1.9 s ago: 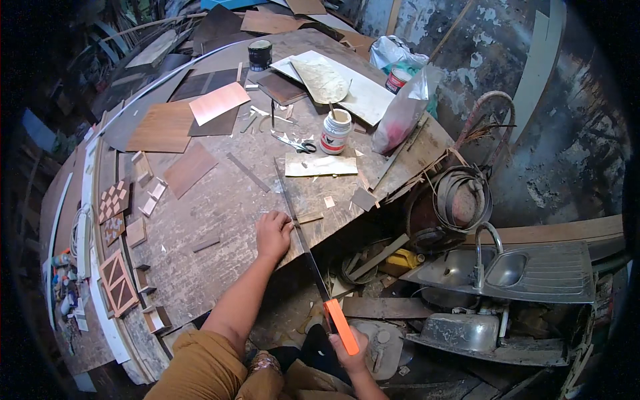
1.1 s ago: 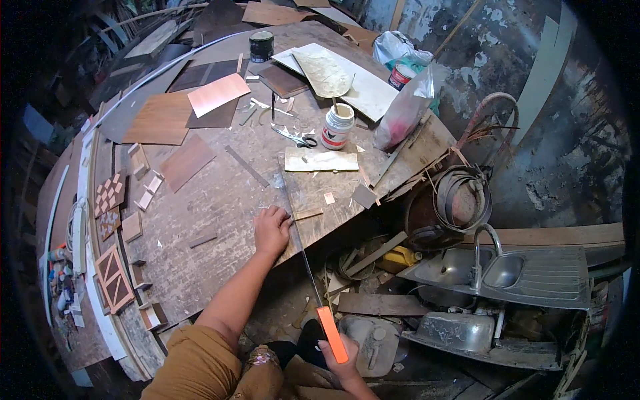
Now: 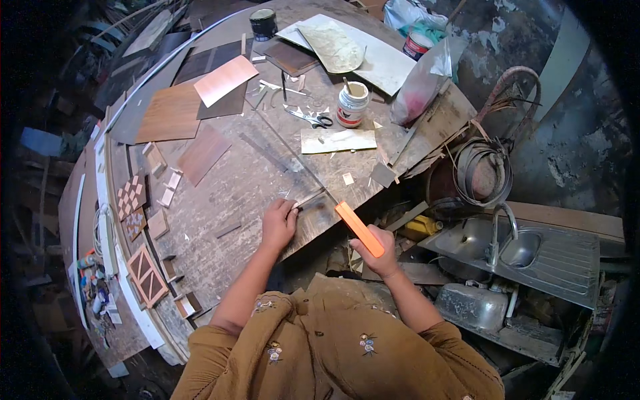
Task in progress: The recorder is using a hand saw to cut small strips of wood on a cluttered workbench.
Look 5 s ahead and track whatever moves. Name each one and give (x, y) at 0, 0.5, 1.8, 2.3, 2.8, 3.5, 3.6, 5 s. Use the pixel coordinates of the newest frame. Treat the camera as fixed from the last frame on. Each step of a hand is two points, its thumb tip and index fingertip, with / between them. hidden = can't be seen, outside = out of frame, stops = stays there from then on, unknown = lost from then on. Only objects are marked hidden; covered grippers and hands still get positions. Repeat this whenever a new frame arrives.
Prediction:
hand saw with orange handle: (322, 187) (329, 212) (330, 235) (322, 217) (332, 235) (335, 257) (335, 258) (326, 232)
thin light wood strip: (308, 199) (324, 221) (335, 216) (325, 191) (327, 189) (329, 214) stops
left hand: (297, 211)/(296, 206) (318, 225)/(317, 218) (319, 220)/(317, 219) (310, 198)/(308, 194) (312, 198)/(310, 195) (314, 218)/(312, 214) stops
right hand: (351, 242)/(367, 243) (350, 271)/(360, 271) (340, 299)/(349, 302) (332, 275)/(340, 277) (346, 310)/(355, 309) (347, 334)/(358, 335) (345, 333)/(357, 336) (337, 305)/(349, 308)

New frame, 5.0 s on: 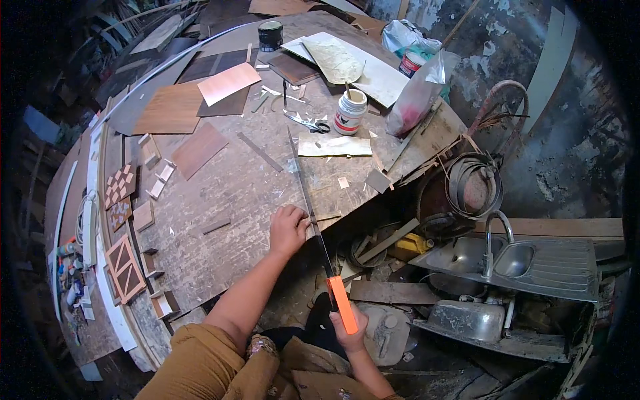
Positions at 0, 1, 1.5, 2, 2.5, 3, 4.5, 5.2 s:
hand saw with orange handle: (318, 235) (311, 214) (310, 205) (311, 215) (310, 210) (316, 224) (325, 257) (314, 222)
right hand: (329, 312)/(342, 317) (321, 291)/(330, 296) (321, 283)/(330, 288) (322, 290)/(333, 296) (327, 283)/(335, 286) (332, 301)/(341, 305) (344, 329)/(350, 325) (332, 302)/(340, 306)

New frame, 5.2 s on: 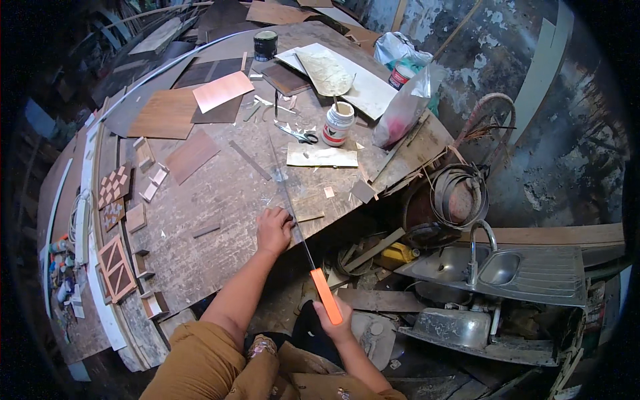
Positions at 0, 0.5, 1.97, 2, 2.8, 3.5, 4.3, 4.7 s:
hand saw with orange handle: (299, 230) (310, 266) (310, 263) (310, 261) (316, 265) (311, 255) (317, 258) (317, 257)
right hand: (315, 307)/(323, 311) (328, 341)/(335, 341) (329, 330)/(335, 330) (330, 331)/(336, 331) (342, 335)/(348, 334) (335, 324)/(344, 325) (345, 328)/(353, 329) (346, 328)/(354, 330)

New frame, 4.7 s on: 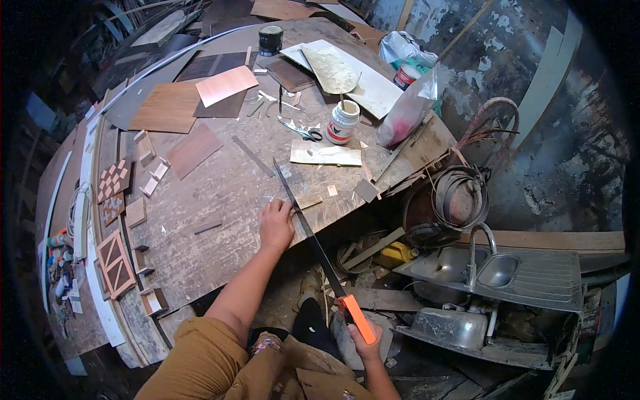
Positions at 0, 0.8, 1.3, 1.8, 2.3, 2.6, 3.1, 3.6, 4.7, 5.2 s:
hand saw with orange handle: (320, 255) (320, 254) (310, 252) (314, 260) (311, 254) (313, 263) (322, 267) (337, 237) (300, 150) (300, 150)
thin light wood strip: (306, 205) (306, 205) (308, 212) (306, 207) (309, 210) (305, 205) (305, 200) (292, 210) (284, 196) (274, 206)
left hand: (291, 213)/(290, 208) (291, 214)/(290, 208) (291, 215)/(290, 213) (290, 214)/(288, 211) (290, 216)/(289, 213) (288, 215)/(288, 211) (288, 209)/(286, 206) (279, 210)/(277, 207) (280, 200)/(278, 199) (267, 213)/(268, 211)
right hand: (347, 327)/(355, 329) (348, 326)/(356, 327) (326, 318)/(335, 322) (330, 336)/(336, 337) (321, 324)/(329, 325) (328, 341)/(336, 344) (344, 342)/(350, 340) (353, 310)/(365, 314) (291, 198)/(292, 196) (279, 211)/(286, 211)

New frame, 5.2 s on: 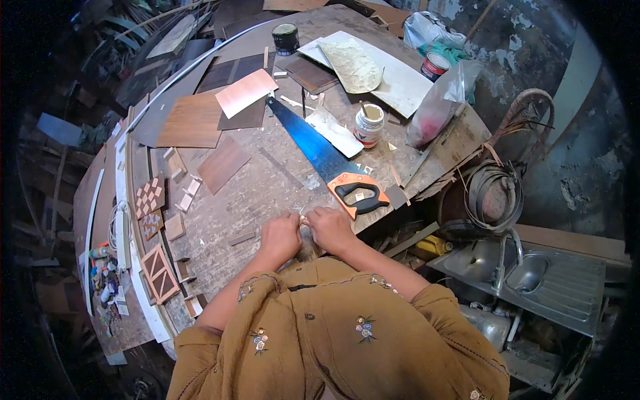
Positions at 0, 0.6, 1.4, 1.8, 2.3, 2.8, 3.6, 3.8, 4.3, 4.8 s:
hand saw with orange handle: (326, 160) (326, 160) (326, 159) (325, 160) (335, 200) (353, 257) (369, 285) (363, 284) (348, 278) (346, 280)
thin light wood strip: (303, 219) (301, 235) (295, 208) (297, 226) (321, 245) (337, 228) (339, 213) (342, 219) (352, 219) (354, 218)
small white rectangular sheet: (335, 133) (335, 133) (335, 133) (335, 133) (304, 183) (305, 144) stops
left hand: (296, 226)/(298, 223) (301, 238)/(294, 238) (280, 220)/(287, 224) (282, 239)/(283, 228) (306, 253)/(307, 243) (325, 233)/(325, 226) (325, 216)/(325, 209) (328, 223)/(328, 218) (337, 222)/(336, 216) (337, 220)/(336, 213)
right hand: (307, 224)/(314, 223) (308, 241)/(312, 237) (364, 214)/(364, 203) (363, 210)/(360, 203) (368, 275)/(370, 276) (359, 323)/(361, 326) (360, 349)/(360, 351) (357, 348)/(360, 350) (347, 341)/(352, 343) (339, 341)/(346, 342)

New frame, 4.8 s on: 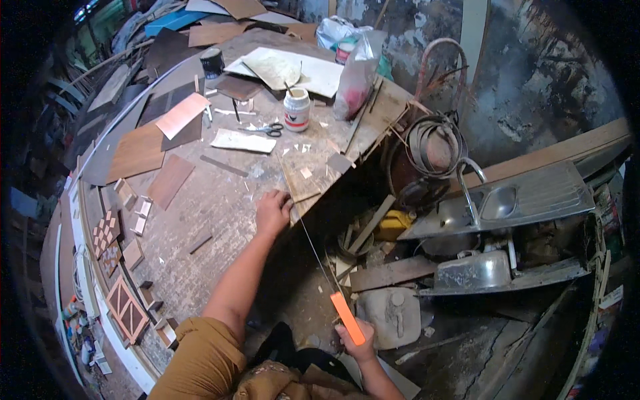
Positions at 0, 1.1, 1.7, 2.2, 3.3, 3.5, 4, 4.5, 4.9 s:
hand saw with orange handle: (316, 254) (320, 254) (315, 260) (308, 267) (307, 259) (300, 244) (297, 229) (289, 213) (308, 249)
thin light wood strip: (305, 198) (306, 200) (304, 205) (301, 210) (299, 210) (302, 210) (299, 207) (300, 205) (298, 198)
small white rectangular sheet: (243, 141) (243, 141) (243, 141) (243, 141) (243, 141) (243, 141) (233, 137) (226, 136) (226, 136)
left hand: (289, 205)/(287, 199) (291, 205)/(289, 199) (288, 210)/(285, 205) (285, 215)/(282, 211) (284, 212)/(281, 208) (287, 214)/(283, 209) (284, 209)/(282, 205) stops
right hand: (335, 328)/(344, 327) (342, 327)/(348, 329) (332, 331)/(339, 332) (324, 340)/(330, 339) (326, 331)/(332, 332) (315, 316)/(323, 317) (311, 298)/(318, 300) (305, 278)/(310, 280) (328, 325)/(336, 329)

